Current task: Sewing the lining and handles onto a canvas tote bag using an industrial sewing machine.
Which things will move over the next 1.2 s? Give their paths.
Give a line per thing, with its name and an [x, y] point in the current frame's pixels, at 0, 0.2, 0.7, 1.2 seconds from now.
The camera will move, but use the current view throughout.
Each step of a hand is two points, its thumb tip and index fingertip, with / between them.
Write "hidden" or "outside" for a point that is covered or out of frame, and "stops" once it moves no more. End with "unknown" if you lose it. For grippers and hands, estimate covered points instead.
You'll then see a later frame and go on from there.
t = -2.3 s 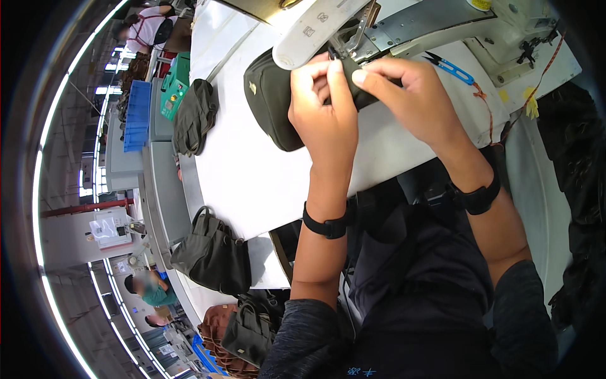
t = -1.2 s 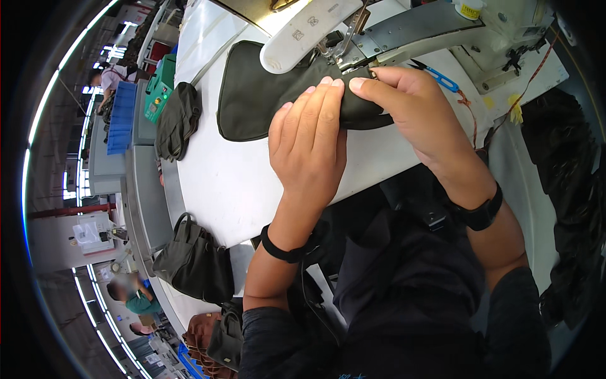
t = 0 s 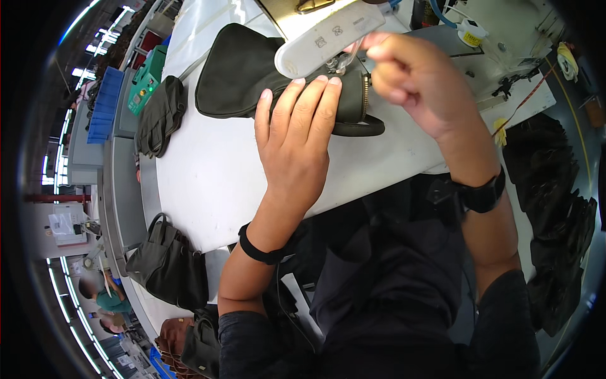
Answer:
left hand: [318, 114]/[333, 83] [323, 112]/[336, 80] [334, 113]/[334, 81] [323, 115]/[338, 82]
right hand: [370, 48]/[355, 55] [369, 51]/[367, 47] [353, 66]/[365, 63] [353, 67]/[361, 65]

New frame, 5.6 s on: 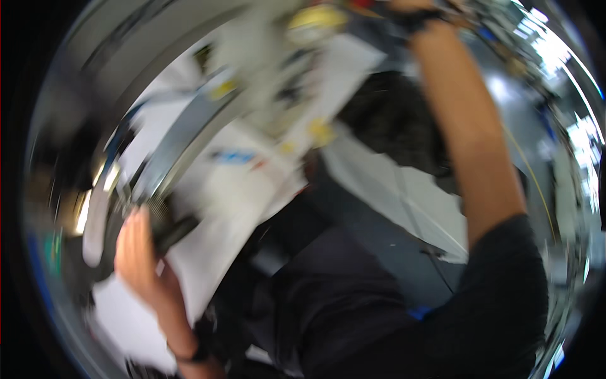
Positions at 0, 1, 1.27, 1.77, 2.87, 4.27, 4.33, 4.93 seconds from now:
olive canvas tote bag: [151, 232] [97, 203] [138, 211] [131, 205] [127, 210] [127, 201] stops
left hand: [148, 252]/[143, 211] [173, 200]/[117, 196] [134, 226]/[122, 203] [147, 217]/[140, 210] [150, 224]/[145, 214] [145, 215]/[140, 209] [146, 216]/[140, 210] [148, 223]/[145, 212]

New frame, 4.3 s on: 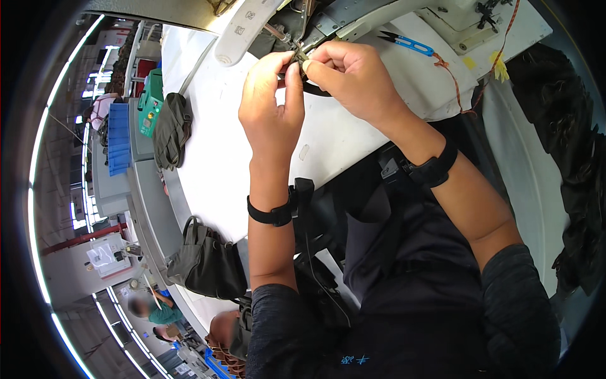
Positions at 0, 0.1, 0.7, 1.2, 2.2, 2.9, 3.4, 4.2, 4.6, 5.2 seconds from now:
left hand: [294, 63]/[290, 55] [294, 65]/[290, 56] [295, 73]/[297, 58] [297, 76]/[300, 62] [308, 77]/[299, 64] [297, 64]/[294, 56] [292, 67]/[293, 61] [297, 71]/[295, 64] [298, 73]/[298, 63] [303, 78]/[301, 64]
right hand: [308, 68]/[309, 75] [309, 69]/[310, 75] [307, 71]/[310, 77] [309, 70]/[308, 75] [323, 62]/[313, 72] [309, 66]/[303, 77] [306, 66]/[300, 76] [306, 66]/[301, 76] [309, 70]/[307, 78] [324, 60]/[313, 75]

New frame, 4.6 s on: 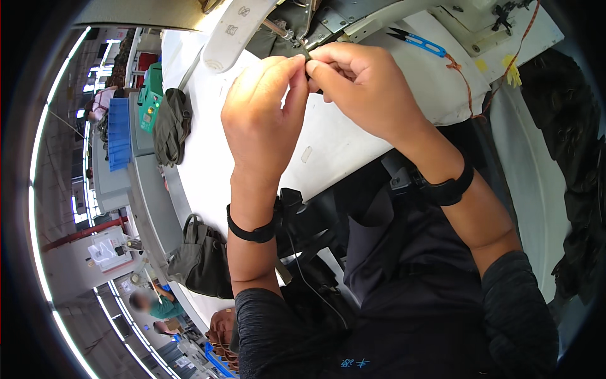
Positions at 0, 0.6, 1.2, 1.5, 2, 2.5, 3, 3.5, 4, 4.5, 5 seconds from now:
olive canvas tote bag: [270, 45] [280, 53] [247, 41] [246, 40] [238, 42] [230, 36] [226, 35] [233, 38] [257, 48] [226, 36] [230, 34]
left hand: [302, 73]/[302, 62] [307, 78]/[304, 63] [316, 74]/[306, 61] [305, 70]/[301, 62] [303, 64]/[301, 58] [298, 60]/[295, 55] [299, 62]/[296, 52] [296, 59]/[294, 53] [292, 56]/[289, 48] [299, 58]/[294, 54] [293, 55]/[290, 47]
right hand: [314, 69]/[311, 78] [330, 60]/[318, 75] [316, 53]/[316, 64] [317, 54]/[315, 62] [323, 50]/[312, 62] [338, 68]/[325, 78] [327, 18]/[331, 36] [310, 16]/[326, 38] stops

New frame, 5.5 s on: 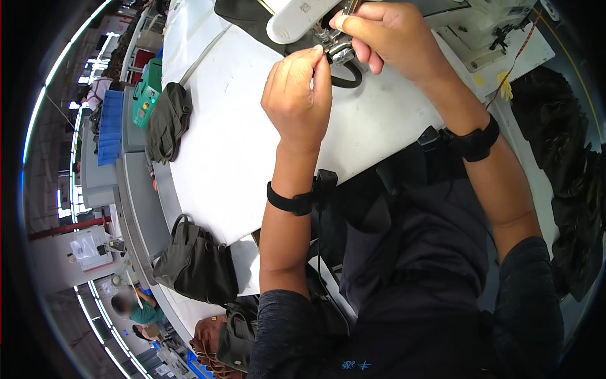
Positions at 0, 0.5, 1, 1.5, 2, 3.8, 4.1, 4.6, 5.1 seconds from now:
olive canvas tote bag: [260, 27] [255, 27] [257, 27] [253, 25] [303, 46] [311, 157] [310, 155] [316, 148] [308, 144]
left hand: [320, 58]/[319, 51] [323, 63]/[323, 54] [325, 61]/[323, 53] [321, 59]/[321, 53] [284, 60]/[302, 20] [253, 91]/[253, 87] [313, 51]/[320, 52] [324, 48]/[327, 44] [319, 51]/[327, 37]
right hand: [338, 21]/[344, 41] [340, 22]/[348, 46] [337, 23]/[345, 42] [336, 19]/[343, 41] [337, 18]/[348, 44] [337, 80]/[316, 97] [337, 85]/[327, 86] [536, 6]/[520, 0] unknown

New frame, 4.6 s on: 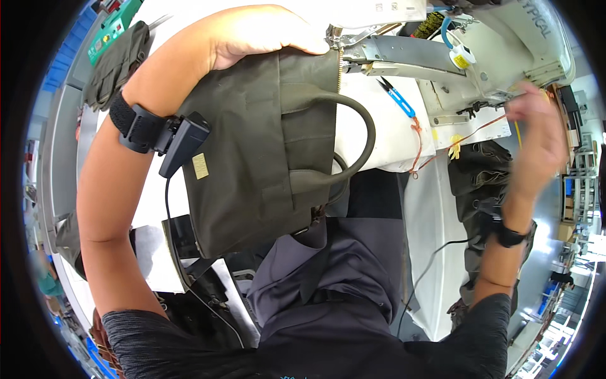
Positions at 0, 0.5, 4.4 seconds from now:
left hand: [323, 51]/[323, 49] [321, 51]/[327, 43] [295, 57]/[290, 46]
right hand: [530, 103]/[518, 93] [570, 62]/[566, 64] [553, 142]/[544, 121]

